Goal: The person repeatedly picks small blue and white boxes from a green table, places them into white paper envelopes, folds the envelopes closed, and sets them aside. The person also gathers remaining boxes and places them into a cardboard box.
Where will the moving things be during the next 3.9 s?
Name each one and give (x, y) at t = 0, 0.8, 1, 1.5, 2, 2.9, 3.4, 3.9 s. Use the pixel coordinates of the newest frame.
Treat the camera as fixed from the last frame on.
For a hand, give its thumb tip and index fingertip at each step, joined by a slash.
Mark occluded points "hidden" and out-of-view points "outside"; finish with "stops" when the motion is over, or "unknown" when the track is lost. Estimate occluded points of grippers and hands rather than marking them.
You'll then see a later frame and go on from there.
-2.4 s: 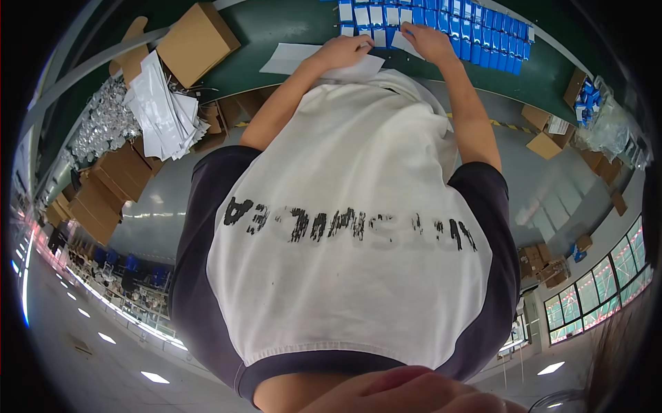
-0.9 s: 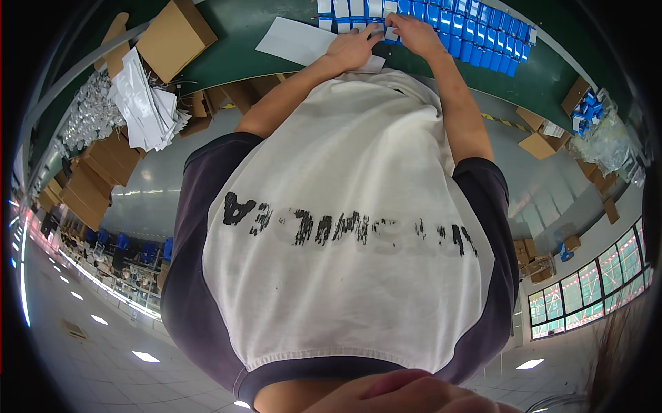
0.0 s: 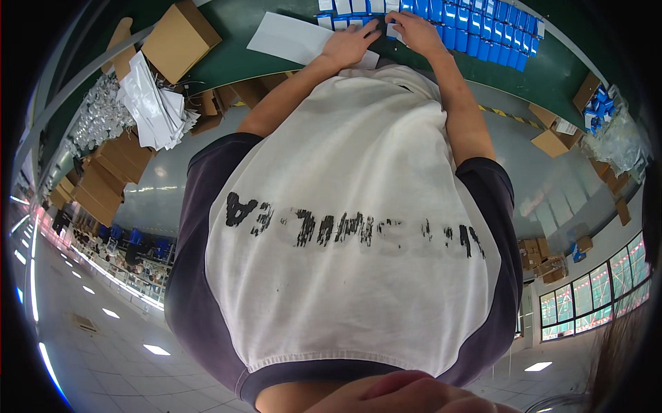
long white label backing sheet: (300, 40) (298, 47) (297, 49) (301, 36) (307, 29) (320, 36) (320, 29) (320, 30)
small white label: hidden hidden hidden hidden (423, 17) (420, 6) (401, 7) (388, 10)
left hand: (364, 44)/(376, 33) (354, 44)/(372, 32) (354, 45)/(372, 32) (365, 41)/(381, 31) (379, 36)/(387, 24) (389, 34)/(395, 25) stops
right hand: (394, 25)/(388, 18) (395, 23)/(392, 15) (396, 25)/(395, 17) (400, 29)/(397, 19) (428, 24)/(430, 7) (417, 1)/outside (403, 6)/outside (426, 11)/outside

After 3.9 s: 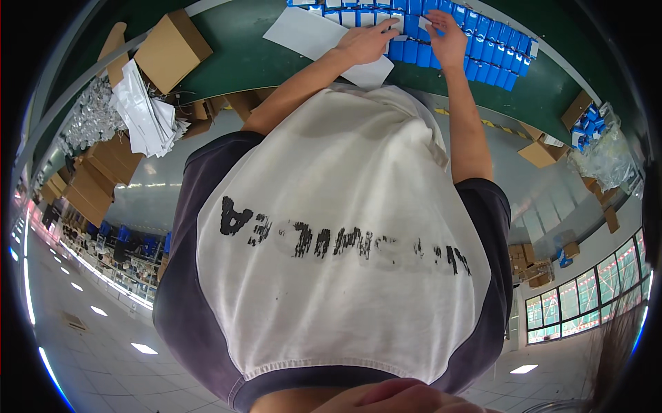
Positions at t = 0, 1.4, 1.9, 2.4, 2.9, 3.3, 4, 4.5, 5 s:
long white label backing sheet: (319, 39) (315, 40) (364, 63) (369, 79) (371, 71) (299, 36) (364, 42) (356, 37) (389, 45)
small white label: hidden hidden (398, 12) (412, 12) (405, 8) (408, 24) stops
left hand: (383, 45)/(395, 35) (378, 33)/(390, 24) (388, 28)/(389, 11) (392, 45)/(403, 26) (393, 39)/(402, 26) outside (356, 6)/(372, 16) (349, 14)/(365, 13) (302, 2)/outside
right hand: (426, 24)/(430, 11) (404, 5)/outside (416, 19)/(415, 14) (417, 4)/(417, 3) (406, 13)/(406, 3) (355, 46)/(349, 35) (406, 17)/(402, 13) (363, 45)/(373, 22) (405, 41)/(402, 35)

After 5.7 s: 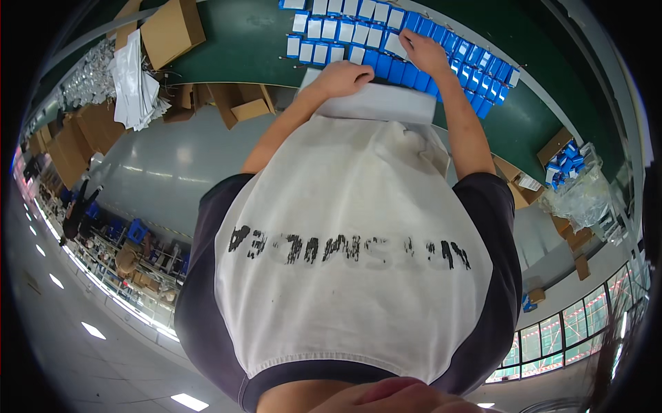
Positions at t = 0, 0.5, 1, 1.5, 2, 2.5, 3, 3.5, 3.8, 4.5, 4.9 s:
long white label backing sheet: (374, 100) (367, 91) (372, 94) (370, 104) (370, 98) (373, 98) (378, 97) (385, 92) (387, 84) (390, 73) (392, 75)
small white label: (396, 45) (385, 45) (398, 52) (376, 65) (375, 63) (385, 67) (385, 65) hidden hidden hidden hidden
small white label: hidden hidden hidden hidden hidden hidden (419, 51) (418, 32) (420, 24) (420, 27) (426, 31)
left hand: (367, 80)/(372, 75) (365, 62)/(384, 43) (375, 69)/(383, 58) (361, 93)/(362, 89) (358, 87)/(370, 66) (365, 85)/(377, 73) (372, 80)/(386, 67) (384, 69)/(390, 61) (387, 55)/(393, 45) (397, 42)/(415, 22) (398, 46)/(413, 25)
right hand: (402, 38)/(403, 37) (389, 39)/(394, 37) (402, 49)/(398, 40) (376, 63)/(379, 53) (378, 56)/(379, 49) (387, 60)/(383, 55) (418, 43)/(423, 31) (427, 32)/(427, 23) (427, 27)/(432, 22) (421, 28)/(429, 24) (427, 32)/(434, 28)

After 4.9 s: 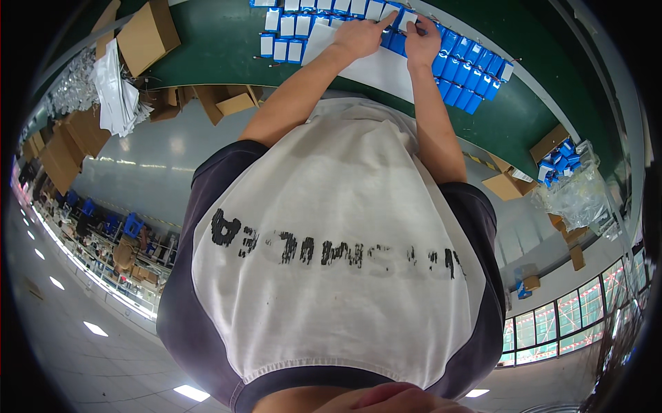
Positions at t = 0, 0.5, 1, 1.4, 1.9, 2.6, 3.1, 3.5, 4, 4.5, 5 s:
long white label backing sheet: (372, 68) (378, 75) (381, 83) (380, 80) (383, 80) (373, 88) (374, 89) (375, 91) (379, 63) (380, 73) (380, 74)
small white label: (408, 22) (416, 33) (405, 36) (403, 38) (405, 47) (391, 39) (390, 39) (396, 41) stops
left hand: (378, 38)/(394, 16) (373, 37)/(386, 18) (384, 49)/(392, 30) (379, 44)/(390, 26) (389, 44)/(394, 22) (373, 59)/(386, 46) (376, 63)/(389, 47) (378, 64)/(390, 50) (382, 26)/(386, 18) (377, 40)/(385, 24) (380, 40)/(386, 23)
right hand: (408, 23)/(416, 18) (421, 35)/(422, 31) (412, 36)/(415, 32) (409, 35)/(411, 32) (410, 41)/(412, 38) (394, 35)/(398, 32) (402, 33)/(405, 31) (397, 22)/(402, 0) (400, 19)/(405, 6) (402, 8)/(404, 1) (405, 13)/(409, 3)

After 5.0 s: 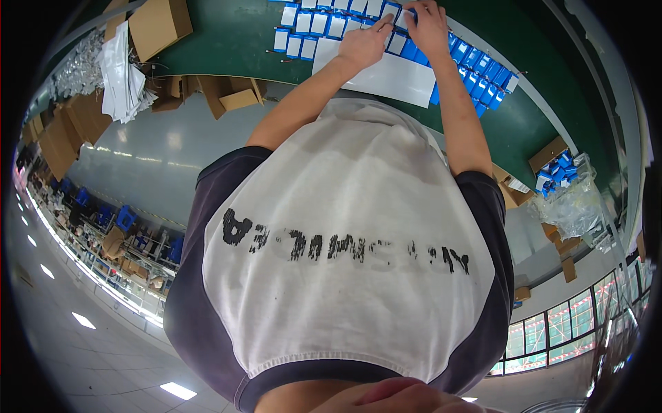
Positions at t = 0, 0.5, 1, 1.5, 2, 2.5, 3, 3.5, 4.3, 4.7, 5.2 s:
long white label backing sheet: (379, 75) (379, 77) (381, 76) (381, 58) (409, 52) (407, 47) (466, 61) (445, 56) (479, 97) (471, 100) (479, 106)
left hand: (380, 42)/(387, 27) (380, 44)/(388, 28) (383, 44)/(389, 29) (358, 43)/(353, 38) (395, 76)/(395, 43) (380, 67)/(381, 39) (404, 98)/(433, 74) (394, 50)/(396, 9) (421, 126)/(435, 120) (415, 113)/(444, 126) (410, 102)/(424, 104)
right hand: (406, 17)/(411, 8) (407, 13)/(411, 6) (416, 22)/(422, 18) (444, 70)/(450, 68) (399, 71)/(414, 68) (411, 82)/(426, 83) (442, 85)/(447, 73) (466, 83)/(464, 71) (479, 61)/(455, 39) (475, 47)/(463, 42) (490, 70)/(483, 56)

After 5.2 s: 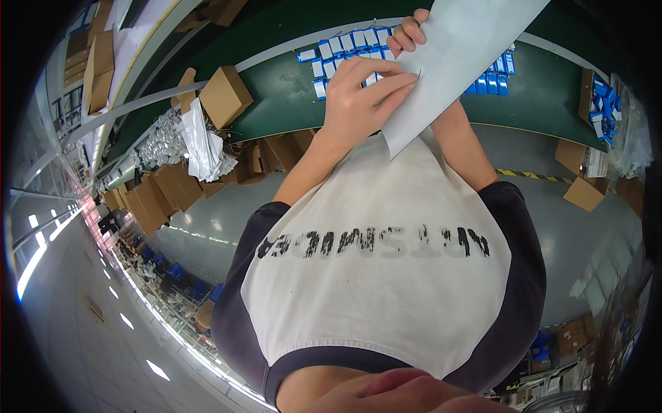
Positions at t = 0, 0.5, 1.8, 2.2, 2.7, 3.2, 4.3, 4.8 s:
long white label backing sheet: (455, 57) (453, 57) (320, 44) (251, 93) (240, 74) (183, 108) (368, 53) (482, 87)
left hand: (402, 86)/(408, 78) (387, 73)/(391, 64) (213, 149)/(213, 152) (212, 136)/(212, 135) (181, 133)/(183, 128) (160, 110)/(166, 97) (335, 19)/(334, 14) (494, 57)/(491, 55)
right hand: (445, 27)/(423, 17) (434, 33)/(406, 29) (311, 25)/(303, 37) (248, 79)/(241, 86) (239, 75)/(245, 67) (200, 107)/(205, 89) (392, 35)/(394, 43) (495, 95)/(519, 97)

